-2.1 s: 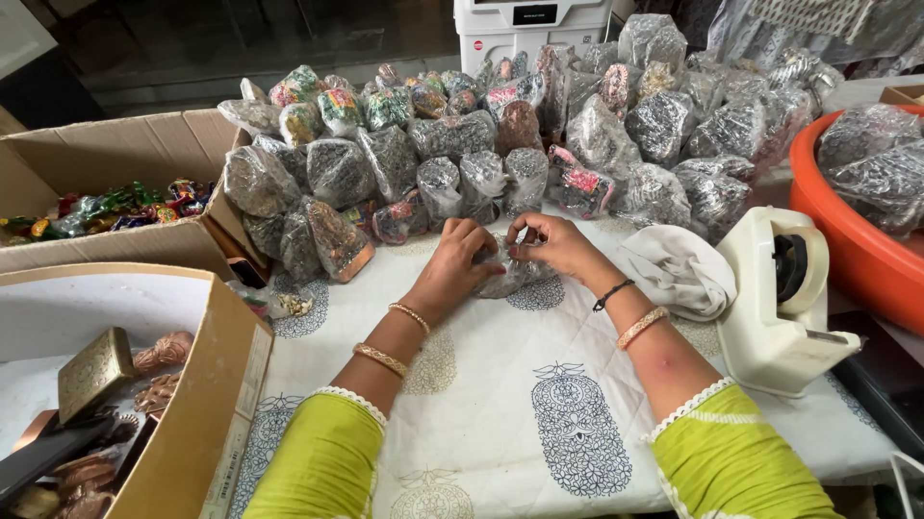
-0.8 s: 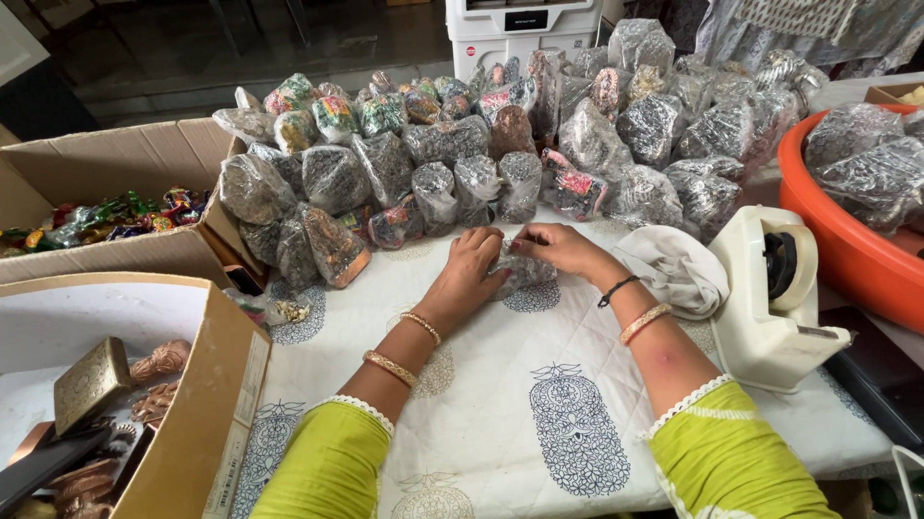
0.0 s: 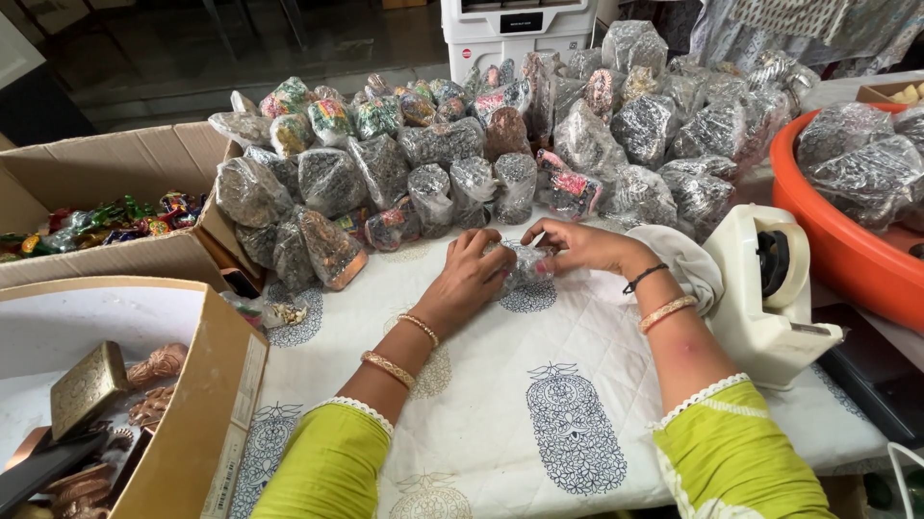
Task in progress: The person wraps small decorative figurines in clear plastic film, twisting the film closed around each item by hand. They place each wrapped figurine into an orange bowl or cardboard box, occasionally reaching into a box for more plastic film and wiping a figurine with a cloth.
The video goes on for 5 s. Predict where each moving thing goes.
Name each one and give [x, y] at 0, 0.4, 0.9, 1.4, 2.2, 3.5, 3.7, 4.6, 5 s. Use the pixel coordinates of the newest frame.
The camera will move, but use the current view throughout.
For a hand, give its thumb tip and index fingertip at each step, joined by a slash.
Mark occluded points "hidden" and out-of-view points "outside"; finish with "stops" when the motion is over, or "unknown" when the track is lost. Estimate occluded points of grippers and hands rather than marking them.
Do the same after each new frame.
small grey figurine in clear film: [525, 265] [517, 263] [514, 261] [510, 263] [508, 263] [508, 264] [506, 264] [498, 266] [507, 265]
left hand: [506, 276]/[513, 261] [501, 278]/[511, 260] [503, 275]/[508, 259] [504, 273]/[506, 256] [503, 274]/[508, 247] [504, 279]/[509, 261] [500, 281]/[505, 264] [489, 265]/[488, 258] [504, 283]/[509, 256]
right hand: [536, 269]/[522, 245] [538, 269]/[522, 250] [524, 254]/[514, 249] [517, 247]/[515, 233] [514, 255]/[517, 234] [513, 260]/[506, 253] [524, 249]/[507, 246] [512, 255]/[507, 251] [514, 256]/[507, 252]

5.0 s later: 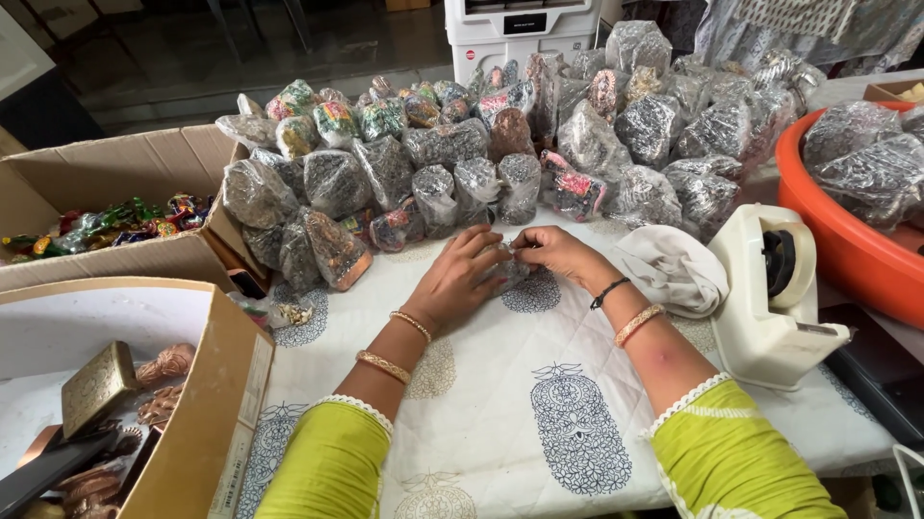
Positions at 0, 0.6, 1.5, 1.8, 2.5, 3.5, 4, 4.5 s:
left hand: [506, 284]/[510, 257] [509, 281]/[505, 247] [497, 270]/[484, 256] [496, 270]/[488, 252] [496, 273]/[507, 251] [498, 270]/[508, 256] stops
right hand: [516, 257]/[509, 253] [513, 261]/[512, 258] [512, 259]/[512, 254] [511, 259]/[513, 253] [512, 260]/[512, 252] [524, 252]/[517, 240] [517, 251]/[520, 224] [591, 281]/[607, 253]

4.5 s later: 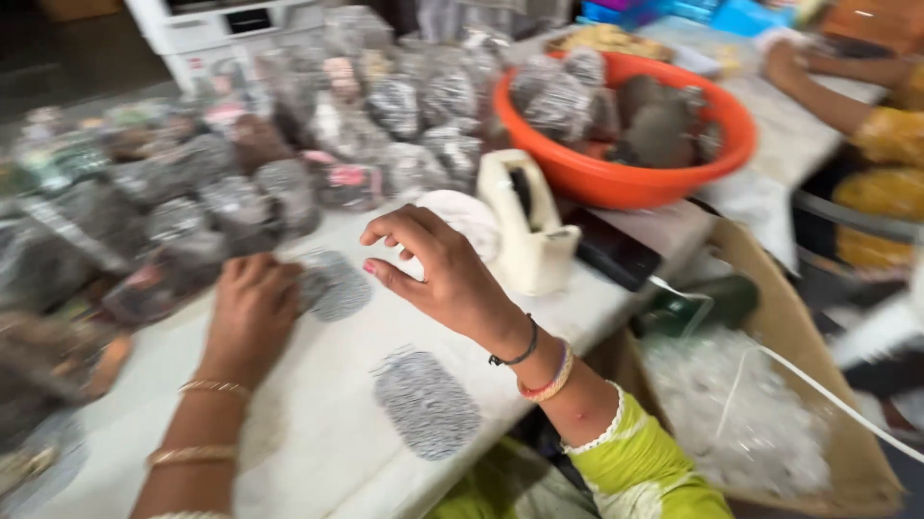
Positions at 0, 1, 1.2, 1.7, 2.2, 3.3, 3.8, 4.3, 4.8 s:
piece of clear tape: hidden hidden hidden [553, 223] [559, 229] [561, 260] [353, 243] [324, 252] [320, 262]
right hand: [373, 271]/[376, 240] [571, 228]/[573, 206] [573, 218]/[573, 225] [562, 216]/[567, 218] [569, 224]/[584, 206] [565, 254]/[568, 255] [343, 243]/[350, 241] [323, 256]/[327, 255] [320, 264]/[320, 261]

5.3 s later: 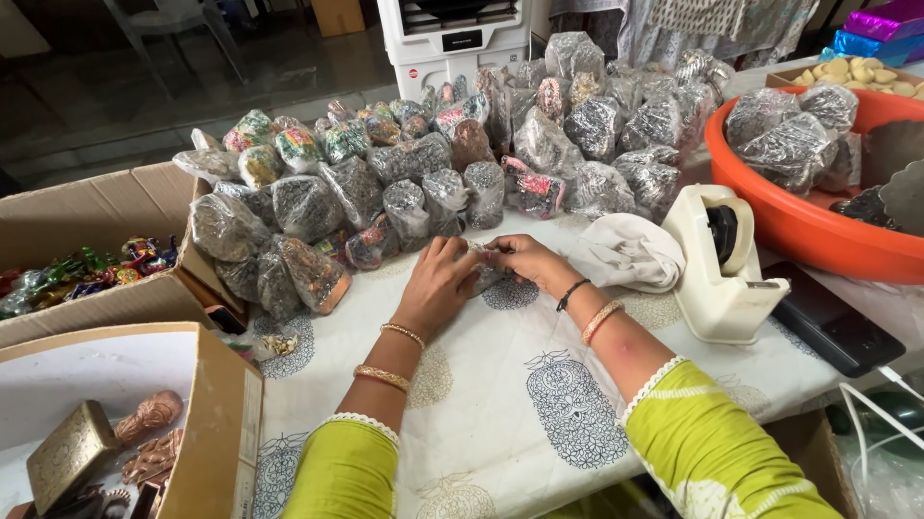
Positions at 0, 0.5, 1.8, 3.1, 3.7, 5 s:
small grey figurine in clear film: [487, 270] [487, 269] [484, 270] [453, 226] [447, 234] [447, 267]
left hand: [475, 276]/[479, 260] [478, 271]/[482, 247] [477, 273]/[475, 249] [433, 228]/[444, 227] [426, 236]/[434, 243] [427, 262]/[433, 258]
right hand: [484, 255]/[483, 259] [485, 258]/[483, 257] [478, 265]/[485, 255] [473, 253]/[468, 219] [468, 258]/[469, 224] [809, 166]/[821, 159]

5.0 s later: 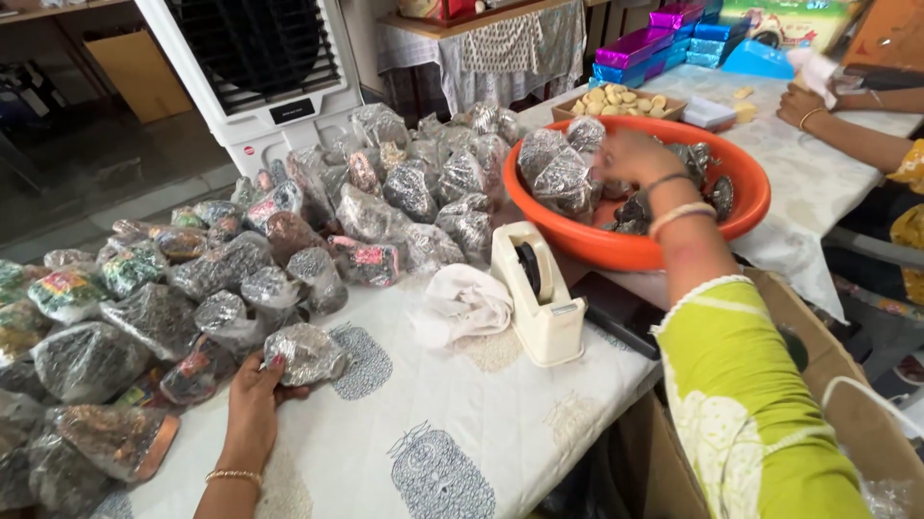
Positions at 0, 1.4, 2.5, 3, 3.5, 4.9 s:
small grey figurine in clear film: [305, 355] [312, 355] [330, 343] [329, 341] [320, 343] [312, 346]
rounded silver figurine in clear film: [430, 249] [430, 249] [430, 249] [430, 249] [430, 249] [534, 135]
left hand: [279, 358]/[287, 350] [287, 360]/[288, 348] [309, 343]/[304, 333] [309, 343]/[305, 334] [297, 345]/[295, 331] [290, 353]/[288, 338]
right hand: [597, 178]/[604, 170] [605, 219]/[610, 216] [417, 188]/[429, 159] [442, 214]/[446, 196] [441, 201]/[449, 190] [553, 144]/[534, 94]

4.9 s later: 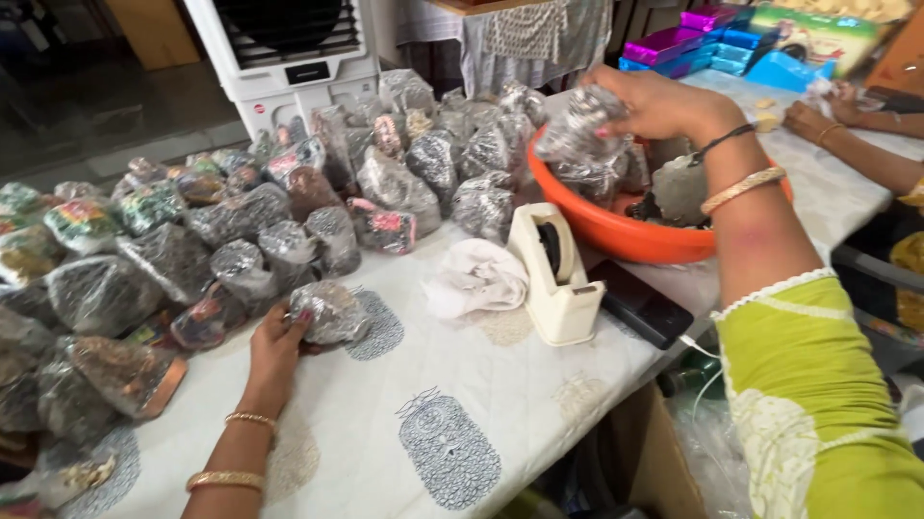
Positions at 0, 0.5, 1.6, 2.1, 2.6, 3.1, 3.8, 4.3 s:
rounded silver figurine in clear film: [585, 124] [626, 197] hidden [610, 203] stops
dark silver figurine in clear film: [485, 206] [485, 206] [485, 206] [477, 208] [514, 123] [666, 197] [690, 190] [658, 192]
right hand: [598, 136]/[585, 84] [635, 212]/[616, 178] [503, 184]/[513, 165] [493, 237]/[479, 198] [541, 147]/[541, 99] [684, 207]/[664, 170] [713, 188]/[685, 150] [653, 166]/[632, 176]

